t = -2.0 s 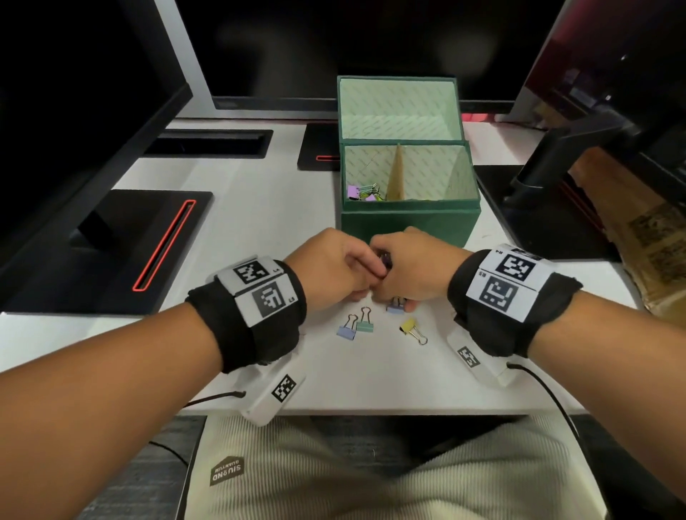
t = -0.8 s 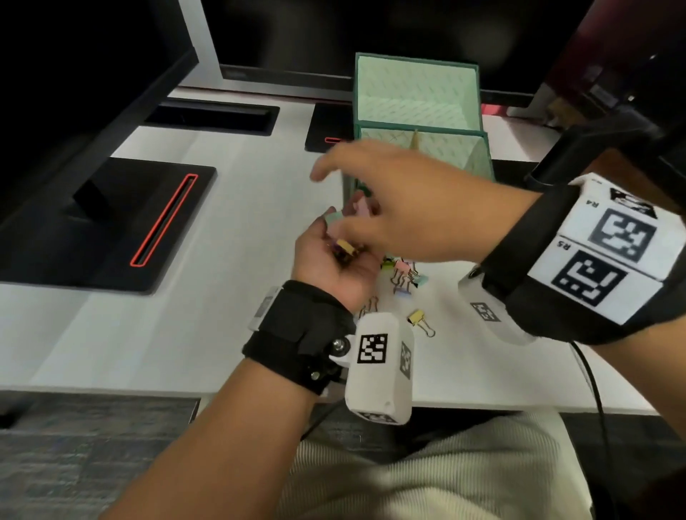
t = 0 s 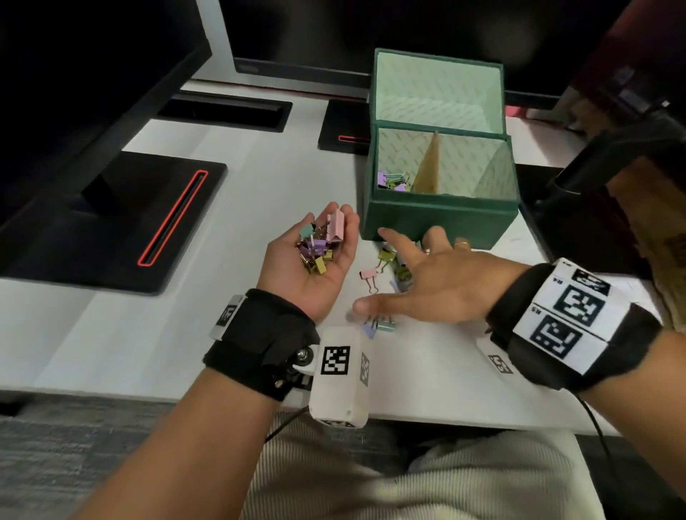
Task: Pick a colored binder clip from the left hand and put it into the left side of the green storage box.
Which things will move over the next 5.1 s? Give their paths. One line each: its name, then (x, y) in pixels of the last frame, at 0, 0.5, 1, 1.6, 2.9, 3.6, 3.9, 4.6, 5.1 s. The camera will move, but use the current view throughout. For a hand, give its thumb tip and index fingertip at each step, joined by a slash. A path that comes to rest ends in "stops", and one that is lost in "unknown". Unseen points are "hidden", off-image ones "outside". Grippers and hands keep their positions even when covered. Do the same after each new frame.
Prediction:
bunch of colored binder clips: (316, 247) (317, 246) (346, 258) (321, 251) (365, 265) (385, 260) (385, 270) (382, 262) (351, 262)
large pink binder clip: (336, 225) (335, 228) (367, 243) (342, 230) (388, 247) (409, 241) (408, 249) (416, 229) (440, 146)
left hand: (316, 215)/(340, 207) (313, 219)/(340, 209) (334, 227)/(370, 219) (315, 224)/(345, 209) (358, 232)/(388, 226) (380, 227)/(413, 219) (382, 238)/(412, 227) (383, 226)/(415, 215) (351, 227)/(386, 214)
right hand: (358, 312)/(378, 232) (392, 295)/(401, 289) (410, 250)/(415, 248) (431, 387)/(387, 244) (407, 232)/(407, 226) (425, 260)/(395, 230) (422, 261)/(398, 236) (420, 239)/(397, 218) (429, 146)/(451, 132)

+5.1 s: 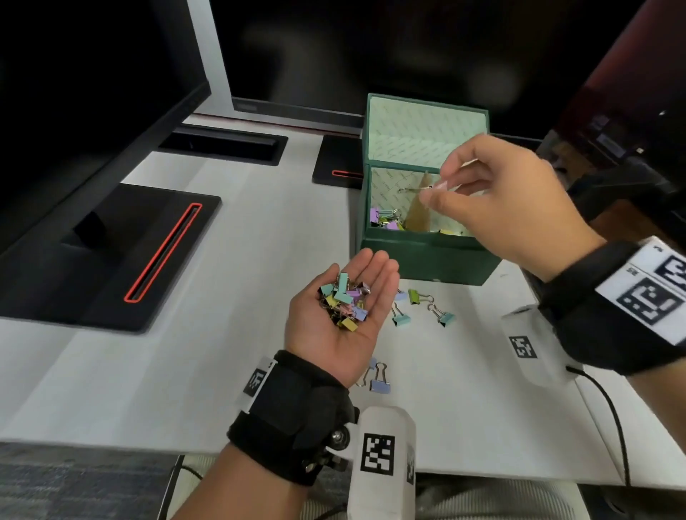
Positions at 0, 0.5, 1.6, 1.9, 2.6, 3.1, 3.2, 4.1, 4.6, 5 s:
bunch of colored binder clips: (344, 301) (352, 309) (366, 305) (366, 304) (387, 311) (393, 299) (387, 299) (384, 299) (373, 292) (378, 296)
large pink binder clip: (431, 189) (399, 215) stops
teal binder clip: hidden hidden hidden (353, 289) (378, 292) (430, 221) (449, 219) (471, 302) hidden hidden
left hand: (344, 266)/(379, 255) (353, 269)/(378, 259) (374, 268)/(403, 261) (370, 269)/(402, 263) (386, 273)/(411, 257) (381, 261)/(423, 252) (376, 261)/(416, 254) (379, 262)/(416, 254) (360, 260)/(394, 247) (367, 262)/(402, 248)
right hand: (420, 191)/(441, 178) (367, 278)/(350, 275) (475, 194)/(483, 186) (430, 236)/(418, 225) (373, 297)/(368, 289) (417, 235)/(425, 230) (445, 226)/(454, 220) (477, 310)/(467, 306) (405, 307)/(401, 281) (391, 310)/(393, 305)

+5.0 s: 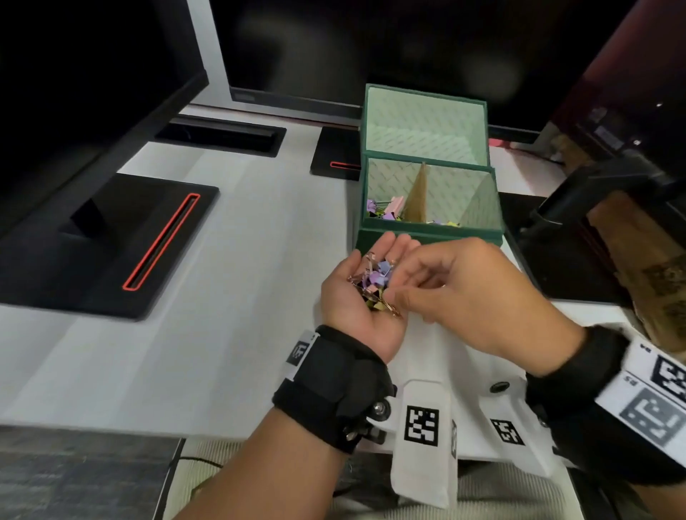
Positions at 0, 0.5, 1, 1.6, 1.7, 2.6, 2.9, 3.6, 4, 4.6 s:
left hand: (363, 251)/(398, 238) (366, 251)/(401, 236) (374, 254)/(412, 244) (372, 256)/(411, 244) (372, 253)/(413, 241) (372, 253)/(412, 244) (378, 256)/(401, 240) (373, 257)/(411, 249) stops
right hand: (386, 297)/(388, 292) (412, 263)/(406, 247) (461, 196)/(457, 174) (404, 274)/(389, 270) (400, 275)/(390, 265) (460, 194)/(445, 189) (391, 259)/(359, 261) (466, 181)/(465, 187) (396, 274)/(377, 268) (437, 215)/(420, 203)

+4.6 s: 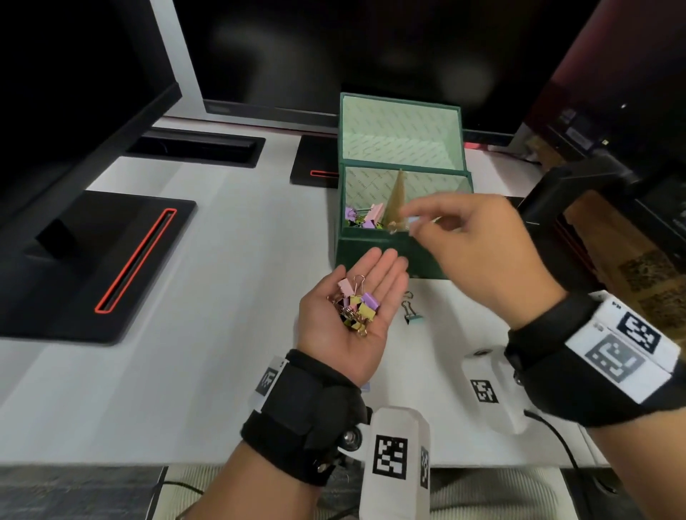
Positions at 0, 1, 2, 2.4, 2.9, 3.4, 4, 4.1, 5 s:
bunch of colored binder clips: (356, 306) (362, 307) (358, 305) (362, 310) (355, 308) (352, 302) (353, 302) (354, 303) (334, 300)
yellow binder clip: hidden hidden hidden hidden (362, 321) (416, 247) hidden hidden hidden
left hand: (351, 267)/(389, 256) (356, 269)/(391, 253) (358, 270)/(396, 259) (360, 272)/(400, 262) (357, 272)/(389, 258) (352, 264)/(389, 251) (353, 265)/(385, 251) (355, 266)/(388, 252) (334, 264)/(370, 251)
right hand: (414, 223)/(395, 211) (381, 296)/(364, 267) (409, 257)/(402, 246) (407, 239)/(409, 232) (364, 320)/(352, 307) (427, 240)/(422, 229) (374, 285)/(358, 277) (369, 308)/(346, 286) (439, 213)/(435, 210)

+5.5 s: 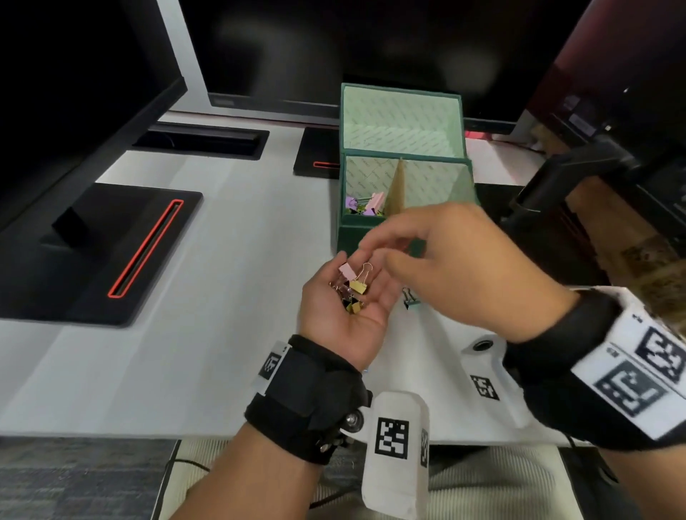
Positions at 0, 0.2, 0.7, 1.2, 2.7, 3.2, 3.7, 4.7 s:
left hand: (355, 255)/(382, 249) (366, 254)/(395, 247) (355, 243)/(394, 235) (355, 254)/(391, 247) (357, 256)/(395, 248) (361, 257)/(396, 257) (362, 254)/(402, 245) (362, 251)/(402, 240)
right hand: (379, 248)/(357, 247) (368, 270)/(339, 255) (397, 242)/(383, 229) (456, 196)/(452, 187) (399, 213)/(388, 202) (362, 291)/(348, 286) (425, 178)/(427, 178) (421, 207)/(416, 194)

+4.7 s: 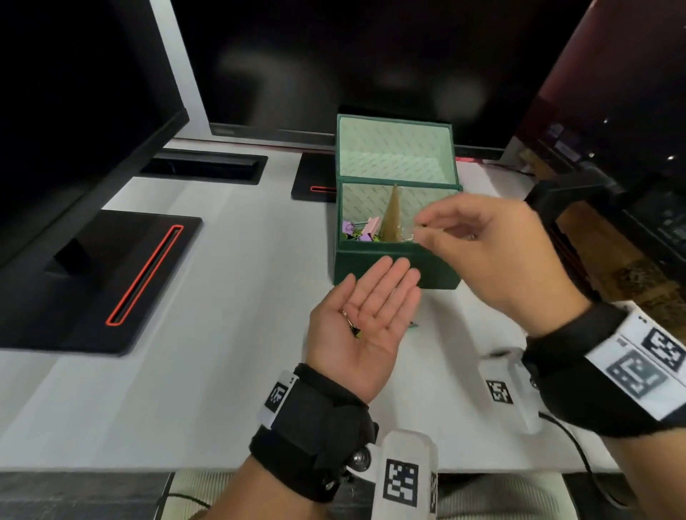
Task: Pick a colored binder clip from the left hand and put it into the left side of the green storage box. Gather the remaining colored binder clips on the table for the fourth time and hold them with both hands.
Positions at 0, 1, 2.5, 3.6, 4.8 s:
small bunch of green, blue and pink binder clips: hidden hidden (368, 333) (376, 307) (361, 306)
left hand: (360, 277)/(398, 266) (359, 268)/(390, 257) (363, 390)/(360, 301) (362, 319)/(378, 313) (343, 276)/(379, 269)
right hand: (416, 235)/(410, 223) (411, 228)/(396, 211) (383, 394)/(377, 306) (364, 343)/(360, 326) (376, 221)/(363, 225)

